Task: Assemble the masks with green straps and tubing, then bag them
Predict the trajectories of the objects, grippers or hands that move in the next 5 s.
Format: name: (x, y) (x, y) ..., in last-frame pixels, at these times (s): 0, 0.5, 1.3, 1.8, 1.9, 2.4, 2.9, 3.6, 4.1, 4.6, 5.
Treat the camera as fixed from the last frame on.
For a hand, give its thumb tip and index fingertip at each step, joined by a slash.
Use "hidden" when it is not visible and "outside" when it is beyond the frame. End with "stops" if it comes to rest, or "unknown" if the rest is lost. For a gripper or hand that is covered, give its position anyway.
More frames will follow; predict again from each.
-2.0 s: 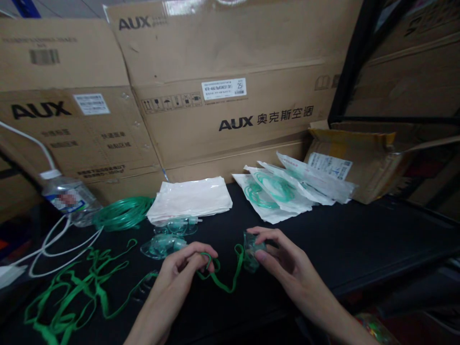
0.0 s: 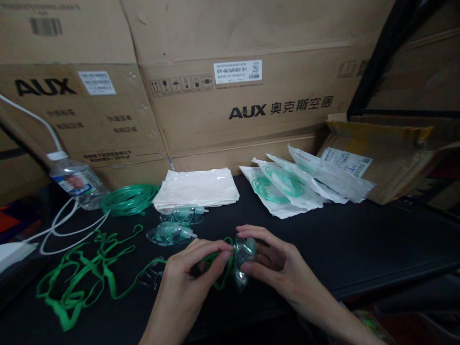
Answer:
clear oxygen mask: (244, 259) (244, 259) (248, 260) (247, 261) (246, 262) (246, 262) (241, 263) (235, 263) (241, 252) (274, 227) (267, 228)
green elastic strap: (221, 264) (227, 264) (222, 256) (220, 263) (220, 263) (224, 265) (225, 273) (226, 261) (233, 260) (244, 241) (243, 228)
left hand: (227, 253)/(233, 255) (227, 256)/(235, 254) (229, 260)/(238, 250) (236, 270)/(241, 252) (234, 270)/(241, 251) (235, 276)/(242, 261) (226, 275)/(236, 262) (219, 272)/(225, 254) (230, 270)/(233, 253) (227, 271)/(232, 255) (136, 202)/(135, 200)
right hand: (242, 270)/(238, 238) (242, 266)/(237, 241) (243, 265)/(236, 240) (247, 263)/(243, 254) (246, 265)/(245, 258) (245, 262)/(243, 270) (255, 256)/(248, 264) (266, 237)/(264, 249) (242, 262)/(239, 231) (274, 225)/(278, 209) (272, 225)/(271, 210)

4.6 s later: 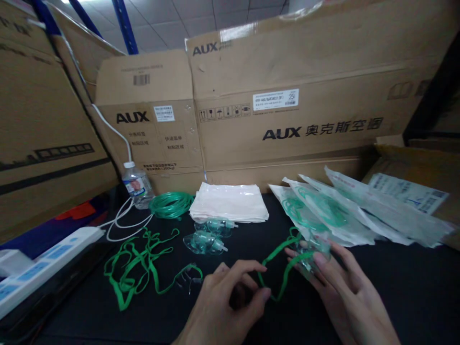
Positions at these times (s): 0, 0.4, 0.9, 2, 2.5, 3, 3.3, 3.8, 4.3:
clear oxygen mask: (313, 255) (305, 254) (300, 259) (301, 260) (349, 267) (376, 302) (360, 283) (317, 261) (312, 263)
green elastic strap: (279, 264) (278, 250) (277, 252) (277, 254) (328, 288) (364, 321) (367, 335) hidden hidden
coiled green tubing: (170, 202) (170, 202) (176, 201) (157, 182) (250, 222) (282, 306) stops
left hand: (262, 292)/(267, 276) (182, 207)/(179, 205) (179, 204)/(175, 203) (164, 177)/(158, 181) (241, 221)/(236, 214) outside/(276, 301) outside/(269, 300) (286, 325)/(286, 324) (250, 259)/(261, 248)
right hand: (316, 252)/(318, 236) (313, 253)/(309, 236) (307, 256)/(301, 240) (310, 257)/(302, 240) (361, 249)/(339, 249) (355, 260)/(345, 270) (337, 272)/(315, 251) (300, 255)/(298, 263) (306, 265)/(303, 267)

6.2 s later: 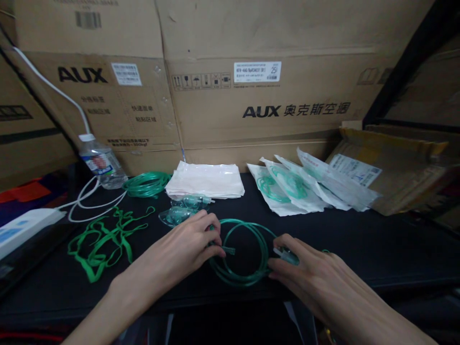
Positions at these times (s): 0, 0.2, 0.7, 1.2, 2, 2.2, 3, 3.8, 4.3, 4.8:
clear oxygen mask: (289, 258) (281, 260) (288, 263) (299, 274) (293, 264) (291, 265) (279, 260) (277, 264) (275, 253) (265, 239)
green elastic strap: (332, 265) (334, 264) (328, 264) (317, 315) (304, 297) (301, 296) (288, 292) (290, 272) (293, 300) (304, 297)
coiled green tubing: (241, 252) (241, 254) (238, 252) (239, 252) (239, 251) (239, 252) (237, 253) (234, 255) (231, 254) (237, 252)
left hand: (223, 251)/(220, 252) (235, 265)/(235, 258) (242, 261)/(249, 256) (244, 262)/(250, 256) (244, 264)/(248, 259) (247, 267)/(247, 261) (242, 262)/(248, 257) (236, 259)/(243, 266) (235, 253)/(244, 250) (235, 293)/(238, 258)
right hand: (285, 271)/(266, 274) (274, 273)/(262, 276) (268, 275)/(253, 264) (277, 275)/(270, 258) (265, 267)/(262, 271) (264, 269)/(259, 271) (255, 263)/(252, 265) (254, 270)/(246, 264) (243, 252)/(242, 261) (264, 261)/(242, 254)

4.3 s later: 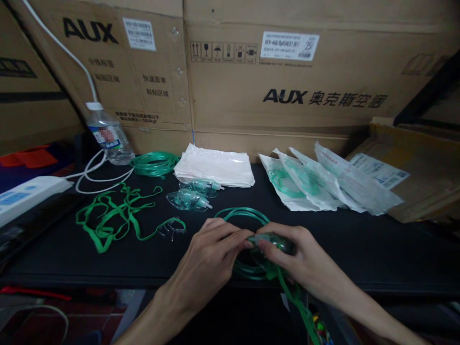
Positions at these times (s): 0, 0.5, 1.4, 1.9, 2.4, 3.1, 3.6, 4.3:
clear oxygen mask: (275, 245) (267, 230) (271, 246) (285, 263) (283, 253) (249, 223) (236, 232) (253, 213)
green elastic strap: (289, 289) (300, 288) (270, 217) (277, 227) (282, 225) (236, 202) (237, 221) (247, 212)
coiled green tubing: (243, 242) (248, 240) (248, 267) (247, 282) (249, 276) (261, 271) (262, 268) (267, 263)
left hand: (246, 241)/(257, 240) (242, 280)/(249, 247) unknown
right hand: (257, 242)/(253, 250) (277, 253)/(255, 244) unknown

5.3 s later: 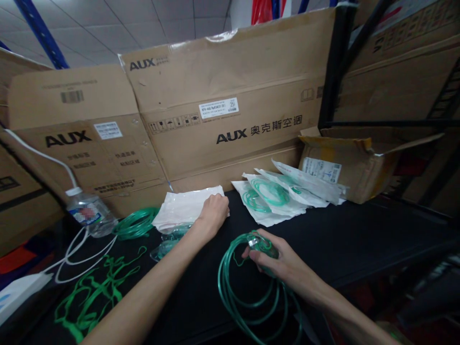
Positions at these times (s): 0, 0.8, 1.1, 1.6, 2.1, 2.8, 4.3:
clear oxygen mask: (262, 248) (268, 246) (274, 246) (301, 270) (341, 307) (338, 305) (323, 278)
green elastic strap: (262, 243) (265, 242) (270, 243) (292, 265) (323, 298) (325, 298) (314, 268)
coiled green tubing: (255, 289) (254, 291) (256, 287) (269, 307) (288, 332) (287, 332) (277, 314)
white and clear packaging bag: (191, 207) (193, 205) (215, 189) (224, 242) (227, 237) (232, 244) (226, 230)
left hand: (231, 209)/(225, 205) (215, 193)/(215, 195) (218, 194)/(221, 194) (246, 320)/(240, 287) (250, 290)/(246, 272) (237, 265)/(242, 275) (252, 267)/(256, 269)
right hand: (246, 251)/(251, 254) (249, 250)/(252, 257) (258, 248)/(258, 252) unknown

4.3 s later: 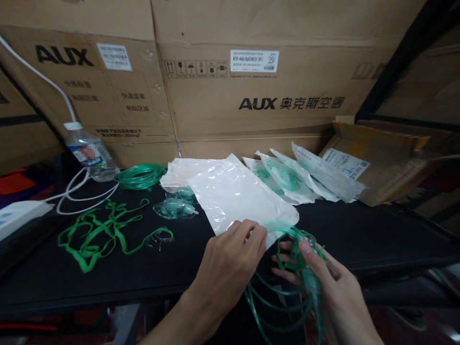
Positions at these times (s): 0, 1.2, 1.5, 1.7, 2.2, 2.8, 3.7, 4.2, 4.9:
clear oxygen mask: (308, 261) (281, 243) (274, 228) (266, 223) (262, 205) (259, 209) (253, 211) (256, 205) (261, 218)
green elastic strap: (300, 251) (285, 238) (275, 225) (269, 218) (256, 201) (255, 202) (252, 200) (251, 193) (260, 204)
coiled green tubing: (280, 283) (264, 281) (266, 269) (264, 266) (257, 234) (257, 245) (256, 246) (261, 239) (270, 252)
white and clear packaging bag: (239, 199) (246, 196) (246, 192) (239, 197) (253, 193) (251, 204) (239, 202) (239, 201) (256, 213)
left hand: (261, 238)/(263, 241) (270, 235)/(273, 233) (282, 246)/(285, 245) (273, 236)/(275, 234) (275, 249)/(282, 241) (227, 247)/(232, 238) (211, 202)/(225, 198) (231, 209)/(246, 210) (236, 224)/(228, 208)
right hand: (296, 241)/(291, 241) (286, 246)/(276, 221) (278, 238)/(271, 234) (279, 239)/(270, 233) (274, 231)/(271, 227) (271, 233)/(269, 220) (275, 231)/(266, 217) (278, 218)/(269, 208) (290, 254)/(279, 259)

